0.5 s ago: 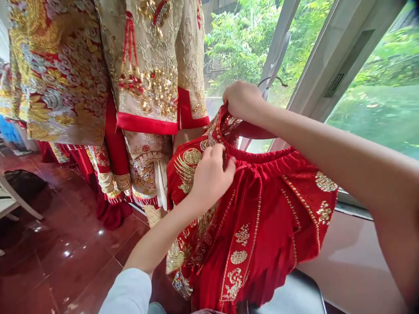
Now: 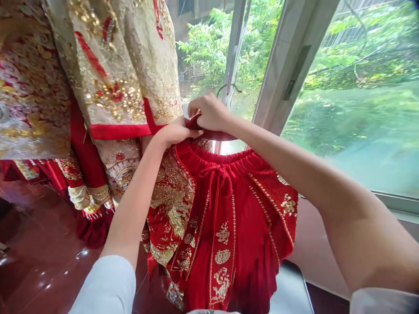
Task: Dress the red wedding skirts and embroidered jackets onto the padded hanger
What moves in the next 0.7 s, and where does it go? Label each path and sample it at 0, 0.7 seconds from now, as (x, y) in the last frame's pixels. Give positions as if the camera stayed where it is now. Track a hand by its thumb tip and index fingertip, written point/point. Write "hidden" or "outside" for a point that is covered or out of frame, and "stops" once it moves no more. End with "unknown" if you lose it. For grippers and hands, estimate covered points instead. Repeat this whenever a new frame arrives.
red gold-embroidered jacket: (170, 196) (179, 193)
left hand: (203, 135)/(200, 133) (219, 122)/(218, 126)
right hand: (198, 118)/(189, 119) (238, 148)/(237, 149)

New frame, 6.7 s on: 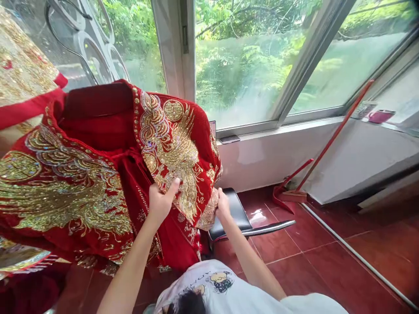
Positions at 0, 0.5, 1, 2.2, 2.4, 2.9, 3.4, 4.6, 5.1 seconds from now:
red gold-embroidered jacket: (124, 179) (139, 192) (141, 190) (124, 195) (124, 195) (119, 185) (147, 175) (146, 176) (136, 183)
left hand: (176, 179)/(175, 179) (105, 198)/(105, 186) (50, 145)/(62, 152) (80, 138)/(43, 114) (128, 200)/(86, 199) (147, 225)/(149, 241) unknown

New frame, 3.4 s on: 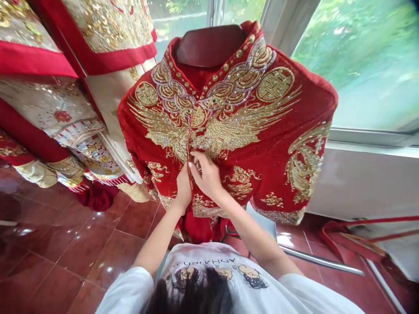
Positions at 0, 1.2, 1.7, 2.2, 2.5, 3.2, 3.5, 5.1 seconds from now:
red gold-embroidered jacket: (213, 140) (208, 141) (200, 144) (191, 148) (193, 141) (199, 142) (193, 135) (200, 141)
right hand: (192, 164)/(187, 157) (146, 165)/(141, 157) unknown

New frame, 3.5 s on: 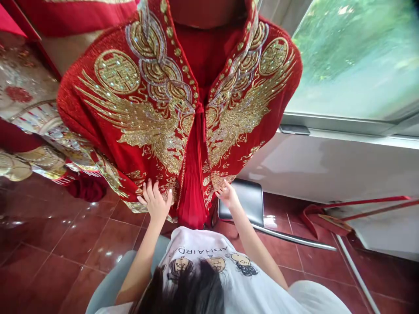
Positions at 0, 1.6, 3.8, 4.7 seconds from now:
red gold-embroidered jacket: (183, 122) (190, 128) stops
right hand: (223, 181)/(223, 180) (203, 207)/(203, 198) (201, 206)/(202, 198) (197, 200)/(198, 196)

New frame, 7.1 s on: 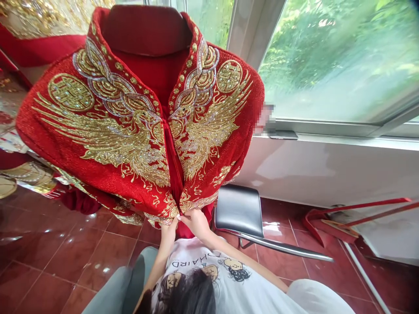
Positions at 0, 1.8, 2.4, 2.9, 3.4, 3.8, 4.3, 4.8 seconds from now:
red gold-embroidered jacket: (160, 140) (168, 138) (161, 139) (163, 150) (154, 155) (162, 154) (154, 155) (156, 154)
right hand: (180, 217)/(187, 225) (177, 207)/(178, 213) (164, 160)/(163, 170) (155, 107)/(153, 129) (229, 90)/(230, 75) (244, 71)/(228, 91) unknown

